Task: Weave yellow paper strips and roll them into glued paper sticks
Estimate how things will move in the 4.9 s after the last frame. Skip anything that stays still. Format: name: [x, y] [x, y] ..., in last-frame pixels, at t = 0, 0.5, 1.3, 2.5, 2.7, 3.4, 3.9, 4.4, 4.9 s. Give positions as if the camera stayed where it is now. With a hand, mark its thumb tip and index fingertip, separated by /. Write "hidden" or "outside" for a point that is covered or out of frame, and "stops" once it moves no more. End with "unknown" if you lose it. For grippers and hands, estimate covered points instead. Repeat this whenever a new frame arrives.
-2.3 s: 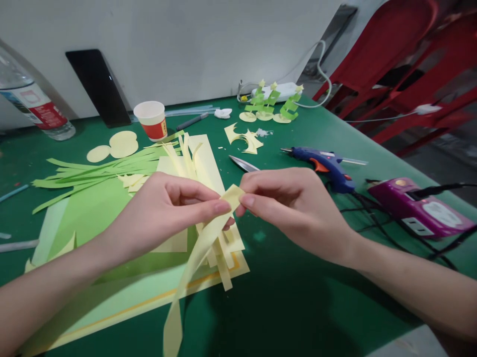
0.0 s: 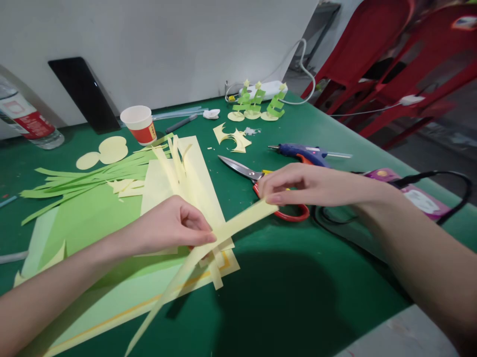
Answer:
long pale yellow paper strip: [201, 251] [206, 250] [206, 236] [227, 221] [231, 222] [235, 212] [238, 211] [266, 184] [246, 197]
left hand: [219, 242]/[208, 257] [217, 246]/[212, 262] [213, 244]/[208, 261] [214, 230]/[207, 248] [212, 235]/[207, 251] [207, 228]/[205, 244] [211, 226]/[198, 239] [185, 179]/[182, 190] [214, 205]/[215, 220]
right hand: [264, 202]/[274, 211] [229, 234]/[239, 246] [234, 231]/[242, 241] [245, 219]/[253, 229] [239, 222]/[247, 232] [231, 224]/[244, 235] [234, 225]/[246, 235] [260, 191]/[267, 204] [222, 202]/[227, 208]

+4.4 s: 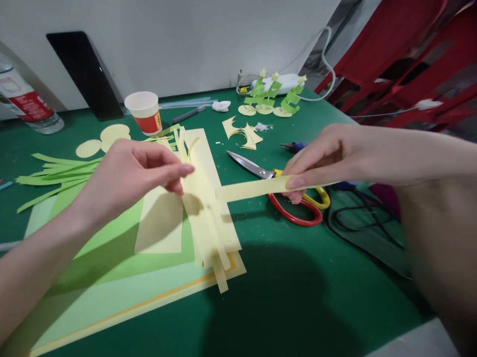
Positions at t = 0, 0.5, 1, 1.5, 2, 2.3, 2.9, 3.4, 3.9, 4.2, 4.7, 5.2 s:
long pale yellow paper strip: [287, 183] [266, 196] [246, 201] [248, 214] [246, 217] [269, 199] [259, 212] [279, 201] [255, 199] [255, 207] [241, 201] [224, 188]
left hand: [196, 173]/[191, 184] [229, 204]/[228, 220] [223, 199]/[230, 203] [223, 206]/[221, 215] [210, 214]/[214, 222] [203, 190]/[204, 198] [216, 214]/[227, 218] [202, 180]/[207, 187] [218, 194]/[224, 201] [220, 198]/[224, 209] [205, 174]/[207, 189] [175, 143]/[177, 154]
right hand: [280, 190]/[285, 206] [238, 201]/[241, 208] [233, 201]/[236, 218] [224, 212]/[227, 223] [226, 217]/[233, 227] [243, 200]/[257, 210] [229, 211]/[238, 226] [247, 200]/[263, 212] [228, 194]/[226, 199] [222, 192]/[219, 200] [227, 189]/[226, 197] [228, 186]/[237, 197]

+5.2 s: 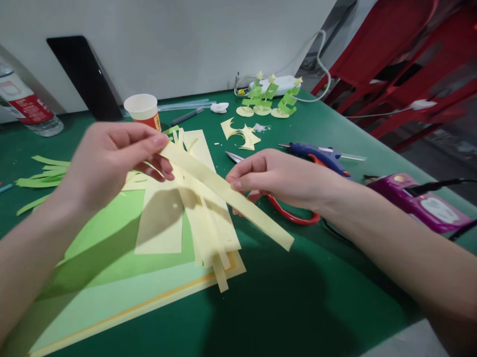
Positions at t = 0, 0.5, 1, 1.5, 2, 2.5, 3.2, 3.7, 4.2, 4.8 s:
long pale yellow paper strip: [222, 188] [214, 201] [213, 198] [199, 180] [180, 175] [131, 127] [162, 168] [219, 217] [208, 220] [198, 223]
left hand: [174, 146]/[176, 156] [218, 198]/[214, 221] [219, 197]/[219, 222] [205, 178]/[204, 204] [223, 201]/[222, 216] [188, 163]/[196, 170] [215, 180]/[218, 188] [214, 189]/[226, 211] [220, 213]/[216, 230] [211, 220]/[198, 245]
right hand: [226, 187]/[235, 197] [224, 201]/[227, 210] [225, 206]/[230, 213] [234, 207]/[239, 217] [227, 198]/[228, 210] [236, 192]/[243, 200] [228, 174]/[228, 179] [246, 195]/[248, 207] [231, 200]/[225, 211] [250, 202]/[256, 212]

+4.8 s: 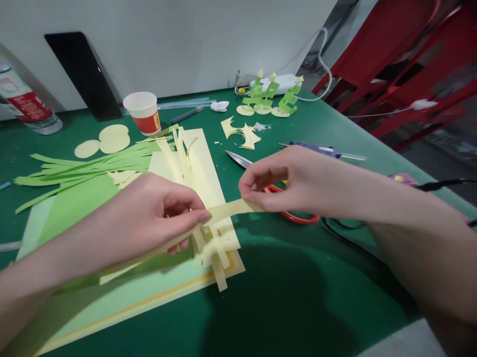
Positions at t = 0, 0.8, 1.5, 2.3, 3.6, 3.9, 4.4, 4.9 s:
long pale yellow paper strip: [198, 222] [197, 215] [207, 225] [216, 195] [265, 143] [238, 164] [235, 149] [230, 168]
left hand: [210, 219]/[197, 244] [210, 215]/[202, 234] [220, 219]/[212, 239] [210, 198]/[217, 194] [175, 147]/[183, 151] [221, 196]/[224, 168] [218, 191]/[219, 175] [220, 196]/[225, 204]
right hand: [250, 201]/[256, 211] [264, 187]/[273, 198] [233, 211]/[232, 222] [230, 191]/[221, 201] [306, 130]/[310, 137] [261, 149]/[265, 156] [265, 144]/[245, 115] [225, 190]/[218, 179]

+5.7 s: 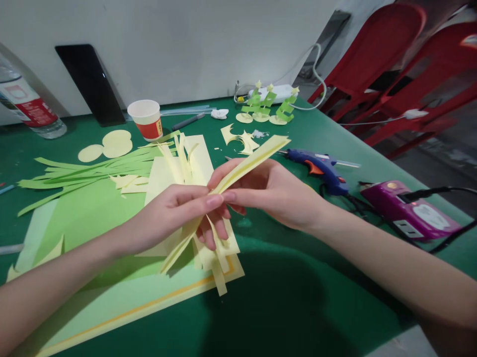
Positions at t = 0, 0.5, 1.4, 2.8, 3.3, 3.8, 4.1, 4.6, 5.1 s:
long pale yellow paper strip: [218, 191] [222, 193] [203, 204] [193, 219] [202, 212] [206, 216] [215, 205] [256, 167] [246, 210]
left hand: [227, 195]/[227, 229] [233, 210]/[227, 237] [207, 199]/[184, 224] [217, 211]/[214, 221] [211, 209]/[206, 225] [219, 216]/[222, 216] [206, 209]/[215, 207] [178, 178]/[201, 180] [217, 219]/[227, 220]
right hand: [219, 200]/[211, 190] [224, 209]/[212, 192] [241, 157]/[249, 170] [230, 195]/[228, 207] [258, 171]/[275, 180] [229, 209]/[229, 224] [230, 206]/[230, 220] [282, 167]/[295, 183] [234, 216]/[235, 232]

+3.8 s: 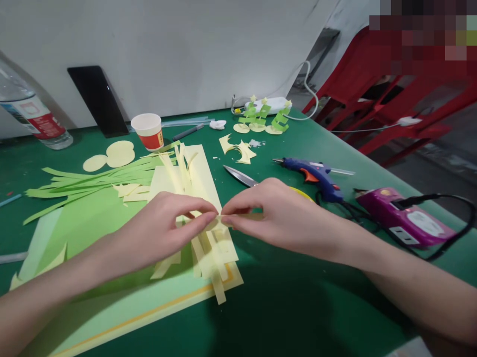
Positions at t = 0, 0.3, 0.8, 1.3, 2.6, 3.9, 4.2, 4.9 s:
long pale yellow paper strip: [205, 224] [213, 213] [250, 178] [242, 218] [250, 204] [256, 202] [258, 201] [270, 209]
left hand: [217, 224]/[220, 224] [204, 217]/[213, 215] [179, 188]/[200, 189] [215, 227]/[225, 228] [191, 189]/[193, 196] [194, 198]/[192, 204] [195, 183]/[197, 185] [210, 207]/[213, 210]
right hand: [226, 217]/[227, 231] [227, 214]/[227, 228] [273, 178]/[287, 193] [231, 223]/[232, 240] [237, 206]/[243, 220] [238, 201]/[240, 216] [241, 200]/[244, 215] [230, 207]/[227, 215]

